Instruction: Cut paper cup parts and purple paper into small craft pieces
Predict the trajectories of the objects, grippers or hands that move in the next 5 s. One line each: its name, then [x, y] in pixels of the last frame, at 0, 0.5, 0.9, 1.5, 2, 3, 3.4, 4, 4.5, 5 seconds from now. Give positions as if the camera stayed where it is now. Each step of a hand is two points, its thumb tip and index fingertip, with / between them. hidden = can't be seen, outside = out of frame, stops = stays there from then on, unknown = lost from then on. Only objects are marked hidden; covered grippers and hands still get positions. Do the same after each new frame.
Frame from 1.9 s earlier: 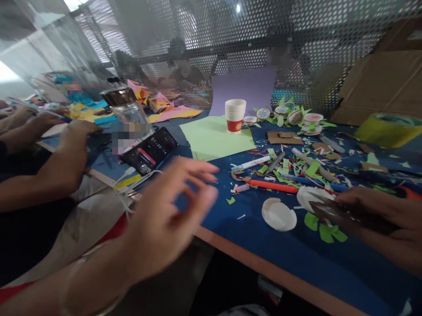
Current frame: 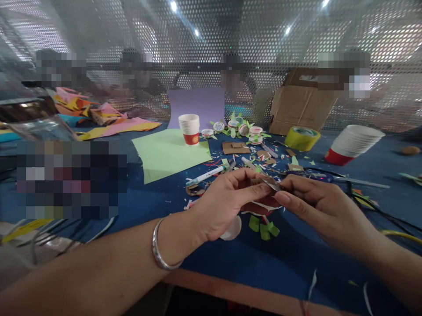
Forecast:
dark-handled metal scissors: [274, 184] [270, 181] [272, 181] [271, 182] [272, 182] [273, 183] [272, 180] [275, 181] [274, 180] [278, 174]
small brown cardboard piece: [265, 183] [269, 189] [271, 187] [270, 187] [273, 193] [266, 188] [263, 183] [269, 183] [267, 183] [259, 181]
left hand: [275, 184]/[272, 186] [278, 189]/[272, 192] [278, 187]/[272, 189] [279, 188]/[274, 191] [282, 189]/[276, 193] [283, 193]/[280, 206] [277, 182]/[275, 191] [278, 185]/[279, 194] [279, 185]/[281, 193] [275, 191]/[271, 192]
right hand: [274, 193]/[279, 207] [277, 194]/[285, 212] [277, 194]/[285, 212] [276, 195]/[287, 211] [281, 189]/[293, 210] [277, 199]/[281, 211] [273, 193]/[276, 204] [281, 190]/[286, 209] [280, 189]/[298, 211] [279, 179]/[283, 196]

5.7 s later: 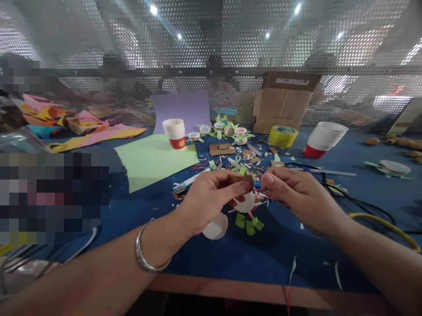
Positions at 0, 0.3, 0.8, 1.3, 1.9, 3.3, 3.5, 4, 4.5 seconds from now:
dark-handled metal scissors: [261, 172] [256, 177] [255, 177] [259, 175] [253, 180] [254, 177] [256, 177] [252, 183] [251, 186]
left hand: [255, 182]/[254, 186] [254, 182]/[254, 185] [256, 184]/[255, 190] [254, 182]/[250, 187] [256, 184]/[253, 194] [256, 185]/[257, 199] [254, 183]/[252, 196] [255, 187]/[255, 198] [253, 190]/[252, 202]
right hand: [262, 175]/[267, 194] [257, 181]/[273, 201] [258, 184]/[279, 205] [261, 173]/[276, 192] [257, 184]/[273, 202] [258, 183]/[275, 204] [260, 177]/[274, 198] [254, 188]/[267, 204] [255, 190]/[275, 206]

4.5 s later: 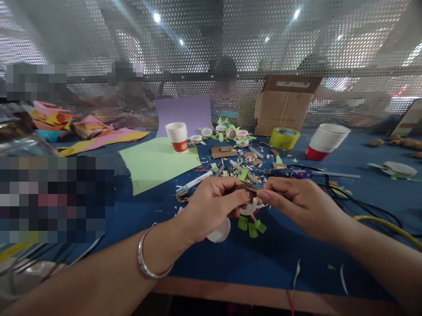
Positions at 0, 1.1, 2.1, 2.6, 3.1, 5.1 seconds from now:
dark-handled metal scissors: [253, 188] [279, 206] [280, 211] [277, 209] hidden hidden
small brown cardboard piece: [247, 189] [227, 205] [220, 223] stops
left hand: [256, 193]/[254, 204] [236, 195]/[230, 198] [215, 194]/[214, 197] [187, 152]/[191, 151] [186, 167]/[184, 161] [182, 174]/[181, 171]
right hand: [257, 192]/[278, 209] [272, 202]/[292, 208] [278, 210]/[281, 204] [278, 206]/[281, 206] unknown

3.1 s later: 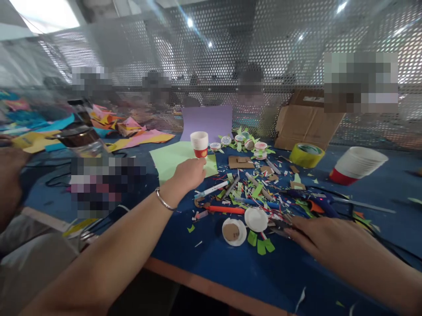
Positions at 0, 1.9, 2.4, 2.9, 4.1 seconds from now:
purple paper sheet: [207, 122] [207, 122] [214, 104] [224, 77] [273, 162]
left hand: [205, 174]/[203, 167] [201, 179]/[200, 176] [197, 178]/[199, 175] [201, 173]/[204, 173] [236, 187]/[231, 188]

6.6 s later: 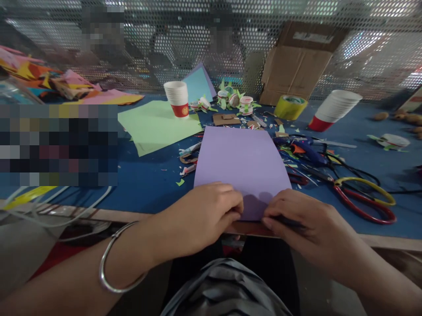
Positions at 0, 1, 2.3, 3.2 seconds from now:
left hand: [241, 214]/[239, 220] [224, 210]/[224, 216] [210, 205]/[192, 213] [201, 207]/[246, 212]
right hand: [269, 217]/[266, 225] [270, 217]/[270, 227] [267, 214]/[272, 222] [268, 213]/[276, 222]

